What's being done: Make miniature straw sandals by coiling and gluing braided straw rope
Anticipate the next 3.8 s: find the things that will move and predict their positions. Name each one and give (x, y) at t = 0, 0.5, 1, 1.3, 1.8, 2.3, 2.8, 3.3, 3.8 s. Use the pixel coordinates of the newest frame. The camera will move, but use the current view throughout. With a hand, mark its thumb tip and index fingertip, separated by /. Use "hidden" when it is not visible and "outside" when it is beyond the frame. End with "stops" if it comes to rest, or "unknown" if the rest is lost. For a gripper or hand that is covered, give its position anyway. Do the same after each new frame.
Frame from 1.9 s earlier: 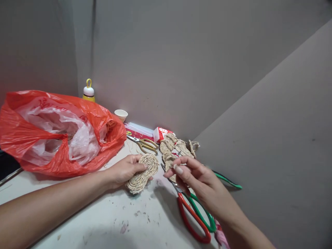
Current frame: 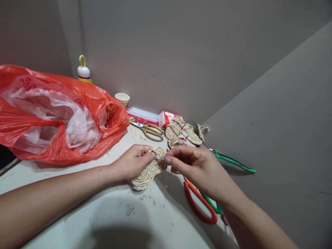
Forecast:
coiled straw sole: (148, 171) (150, 166) (151, 164) (151, 165) (151, 164) (153, 166) (151, 170) (150, 171) (148, 167)
left hand: (159, 156)/(157, 164) (159, 149)/(156, 158) (157, 146)/(158, 154) (157, 146)/(161, 153) (160, 149)/(161, 155) (161, 152)/(158, 160) (163, 156)/(162, 165) (162, 156)/(159, 163) (155, 151)/(151, 161)
right hand: (166, 159)/(166, 165) (170, 164)/(170, 165) (167, 161)/(174, 160) (168, 162)/(175, 157) (166, 159)/(172, 152) (166, 159)/(173, 150) (165, 164)/(169, 154) (164, 167)/(167, 157) (183, 144)/(191, 137)

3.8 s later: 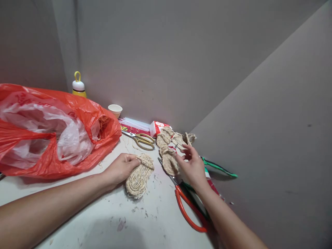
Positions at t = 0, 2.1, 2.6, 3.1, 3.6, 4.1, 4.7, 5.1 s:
coiled straw sole: (139, 177) (138, 177) (140, 178) (141, 178) (141, 186) (146, 179) (146, 187) (145, 189)
straw sandal with knotted straps: (169, 161) (207, 189) (192, 183) (168, 163) stops
short braided straw rope piece: (146, 162) (146, 162) (148, 167) (150, 171) (150, 170) (168, 173) (158, 173) (159, 182)
right hand: (172, 153)/(179, 146) (195, 163)/(188, 166) (182, 168)/(186, 165) (178, 165)/(178, 158) (151, 174)/(151, 175) (169, 173)/(169, 171) (159, 174)/(160, 173) (161, 174)/(162, 175)

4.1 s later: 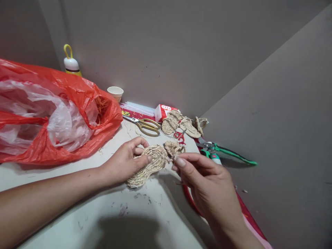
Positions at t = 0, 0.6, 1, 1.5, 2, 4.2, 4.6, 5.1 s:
coiled straw sole: (147, 167) (148, 175) stops
short braided straw rope piece: (174, 160) (162, 160) (162, 170) (161, 171) (162, 176) outside (177, 239) (138, 167)
left hand: (155, 158)/(148, 152) (157, 156)/(156, 165) (153, 161)/(153, 150) (160, 160)/(153, 165) (155, 157)/(154, 162) unknown
right hand: (175, 160)/(175, 158) (163, 162)/(164, 160) (165, 162)/(166, 162) (165, 160)/(162, 163) (160, 165)/(161, 167) outside outside (137, 162)/(140, 158)

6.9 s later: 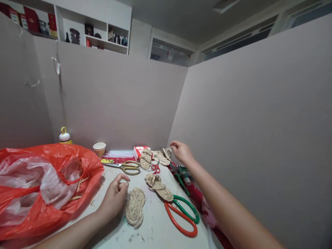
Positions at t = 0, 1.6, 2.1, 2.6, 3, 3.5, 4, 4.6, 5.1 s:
straw sandal with thin loop straps: (167, 153) (166, 148) (167, 146) (171, 143) (168, 142) (139, 167) (134, 183) (134, 192) (133, 194)
left hand: (130, 183)/(128, 183) (131, 193)/(134, 194) (130, 193)/(133, 192) (129, 191)/(127, 196) (128, 194)/(128, 196) (130, 177)/(130, 172) (132, 182)/(135, 184) (135, 187)/(139, 188) (135, 188)/(137, 182)
right hand: (169, 146)/(170, 143) (168, 143)/(169, 142) (171, 140)/(171, 138) (176, 137)/(177, 136) (175, 138)/(176, 136) (150, 163)/(153, 164) (150, 177)/(151, 177) (144, 187)/(140, 182) (141, 188)/(138, 185)

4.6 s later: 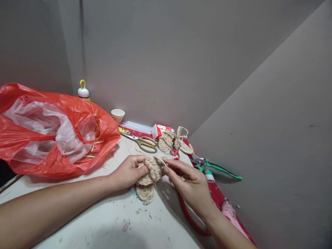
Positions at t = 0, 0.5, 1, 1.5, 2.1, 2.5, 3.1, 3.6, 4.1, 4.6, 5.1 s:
straw sandal with thin loop straps: (152, 171) (151, 173) (151, 179) (158, 167) (162, 168) (163, 172) (159, 177) (152, 160) (161, 168) (158, 164) (132, 133)
braided straw strap: hidden hidden hidden hidden hidden hidden hidden (152, 192) (173, 206) (182, 199) (189, 213)
left hand: (157, 167)/(159, 168) (156, 168)/(156, 161) (156, 171)/(158, 169) (152, 163)/(154, 162) (153, 162)/(154, 163) (154, 165)/(156, 167) (155, 168)/(157, 173) (146, 156)/(148, 157) (157, 163)/(156, 167) (154, 160)/(150, 164) (131, 137)/(132, 135)
right hand: (166, 170)/(163, 162) (163, 170)/(159, 165) (166, 164)/(158, 162) (170, 167)/(167, 160) (176, 174)/(172, 163) (171, 175)/(171, 168) (175, 179)/(172, 174) (164, 212)/(156, 203) (165, 181)/(159, 190) (167, 180)/(163, 186) (169, 190)/(168, 198)

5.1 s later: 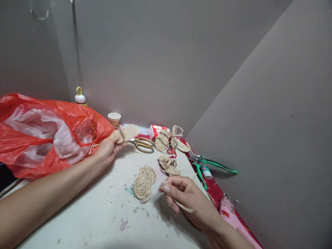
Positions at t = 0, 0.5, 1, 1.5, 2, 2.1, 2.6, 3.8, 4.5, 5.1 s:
straw sandal with thin loop straps: (126, 133) (148, 157) (148, 180) (150, 177) (151, 178) (151, 179) (154, 167) (120, 143) (186, 151) hidden
braided straw strap: (181, 205) (184, 198) (169, 184) (160, 184) (156, 182) (156, 182) (175, 186) (224, 214) hidden hidden
left hand: (125, 138)/(126, 136) (144, 154)/(141, 155) (150, 182)/(154, 184) (147, 180)/(147, 187) (151, 182)/(149, 192) (152, 181)/(148, 193) (148, 158)/(142, 166) (135, 144)/(131, 140) (145, 162)/(141, 162) (140, 177)/(140, 168)
right hand: (161, 185)/(162, 193) (168, 172)/(167, 174) (159, 181)/(160, 192) (159, 187)/(162, 203) (157, 182)/(160, 198) (158, 182)/(161, 198) (181, 172)/(176, 185) (218, 174)/(212, 192) (191, 147)/(198, 159) (196, 135)/(197, 135)

